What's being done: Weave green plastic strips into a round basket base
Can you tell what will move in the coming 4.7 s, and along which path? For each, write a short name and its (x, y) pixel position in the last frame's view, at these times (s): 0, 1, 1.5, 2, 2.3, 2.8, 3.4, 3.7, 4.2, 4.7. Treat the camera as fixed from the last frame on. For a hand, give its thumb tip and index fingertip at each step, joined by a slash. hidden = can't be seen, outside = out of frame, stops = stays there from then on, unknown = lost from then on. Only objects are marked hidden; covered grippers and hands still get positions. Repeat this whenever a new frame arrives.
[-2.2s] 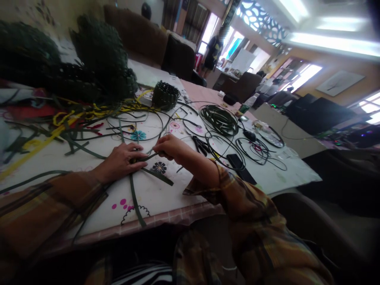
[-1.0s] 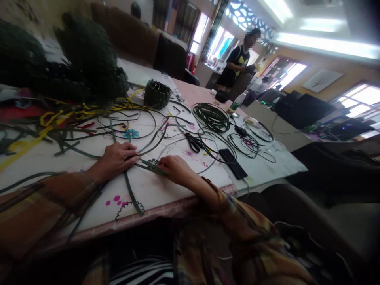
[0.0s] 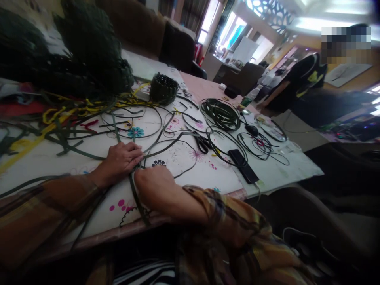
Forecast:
green woven basket base with spokes: (132, 162) (131, 165) (134, 166) (131, 164) (132, 165) (132, 166) (126, 170) (126, 169) (130, 166) (128, 165)
long thin green plastic strip: (195, 162) (194, 166) (196, 164) (194, 163) (196, 164) (194, 161) (193, 162) (192, 161) (192, 172) (186, 175)
left hand: (142, 155)/(144, 158) (130, 160)/(146, 153) (137, 166)/(147, 155) (135, 169)/(141, 149) (136, 170)/(143, 153) (137, 168)/(145, 154) (132, 179)/(144, 155) (132, 177)/(145, 155) (137, 174)/(143, 153) (130, 173)/(143, 153)
right hand: (138, 183)/(136, 177) (142, 185)/(138, 174) (144, 185)/(140, 174) (146, 181)/(143, 172) (148, 181)/(145, 172) (145, 184)/(140, 173) (147, 185)/(141, 173) (148, 185)/(141, 173) (127, 202)/(127, 187) (118, 208)/(121, 187)

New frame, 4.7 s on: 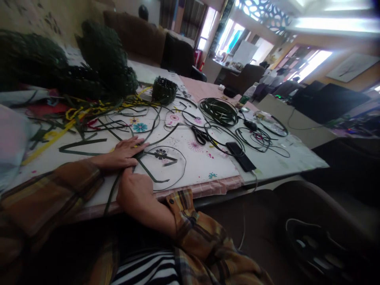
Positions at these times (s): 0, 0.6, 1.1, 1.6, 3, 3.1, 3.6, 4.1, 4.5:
long thin green plastic strip: (185, 162) (192, 189) (139, 227) (136, 205) (136, 205) (136, 205) (138, 205) (133, 201) (139, 179)
right hand: (126, 186)/(129, 171) (196, 239)/(192, 251) (204, 225)/(200, 239) (130, 151)/(131, 131) (133, 158)/(130, 147) stops

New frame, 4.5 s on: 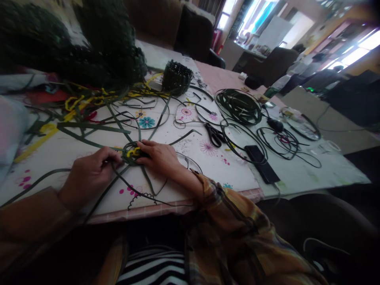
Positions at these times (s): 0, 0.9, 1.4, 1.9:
left hand: (118, 160)/(120, 162) (116, 161)/(113, 164) (113, 162)/(110, 164) (110, 162)/(111, 158)

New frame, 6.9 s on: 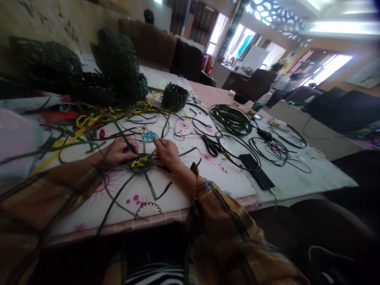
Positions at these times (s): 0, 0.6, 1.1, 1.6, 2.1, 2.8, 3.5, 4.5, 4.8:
long thin green plastic strip: (107, 186) (86, 207) (87, 183) (88, 157) stops
right hand: (150, 139)/(154, 153) (137, 157)/(148, 158) (137, 160)/(148, 159) (139, 160)/(148, 159) (139, 157)/(146, 157) (150, 151)/(151, 158) (148, 168)/(146, 164) (145, 174)/(146, 160) (145, 173)/(147, 159)

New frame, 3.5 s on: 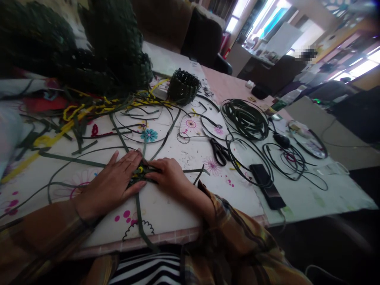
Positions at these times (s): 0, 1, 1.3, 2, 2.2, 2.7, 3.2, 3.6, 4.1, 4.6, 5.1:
long thin green plastic strip: (68, 163) (68, 163) (68, 163) (68, 163) (68, 163) (160, 183) (113, 146) (115, 145) (172, 147) (180, 143) (181, 144)
left hand: (143, 182)/(143, 155) (135, 186)/(137, 155) (138, 179)/(139, 155) (152, 179)/(151, 151) (145, 177)/(137, 156) (146, 176)/(141, 153) (147, 177)/(149, 155) (148, 179)/(147, 158) (149, 178)/(151, 158) stops
right hand: (144, 175)/(143, 168) (140, 182)/(143, 163) (140, 181)/(144, 162) (143, 173)/(144, 166) (145, 167)/(146, 166) (151, 163)/(148, 160) (154, 158)/(152, 156) (155, 159)/(156, 159) (165, 148)/(167, 146) (166, 141)/(169, 148) (169, 144)/(172, 145)

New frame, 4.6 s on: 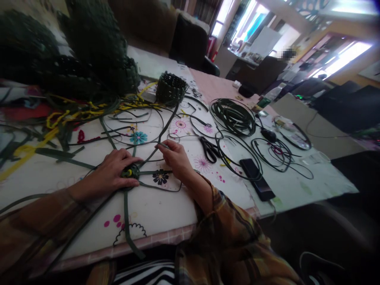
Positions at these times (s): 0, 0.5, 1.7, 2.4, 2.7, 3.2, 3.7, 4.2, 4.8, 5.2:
green woven basket base with spokes: (131, 172) (131, 170) (135, 165) (133, 164) (134, 164) (135, 164) (134, 165) (135, 166) (136, 166) (137, 168)
long thin green plastic strip: (166, 143) (166, 144) (204, 117) (192, 144) (197, 178) (196, 239) (172, 216) (160, 171) (184, 173) (202, 224)
left hand: (141, 181)/(143, 160) (142, 180)/(143, 163) (143, 177)/(143, 160) (141, 176)/(141, 161) (143, 176)/(141, 162) stops
right hand: (153, 142)/(158, 149) (157, 145)/(161, 146) (203, 102)/(199, 105) (194, 128)/(194, 129) (206, 154)/(209, 159) (209, 192)/(211, 192) (194, 172)/(184, 177) (162, 167)/(162, 166) (150, 170)/(151, 167) (149, 183)/(149, 184)

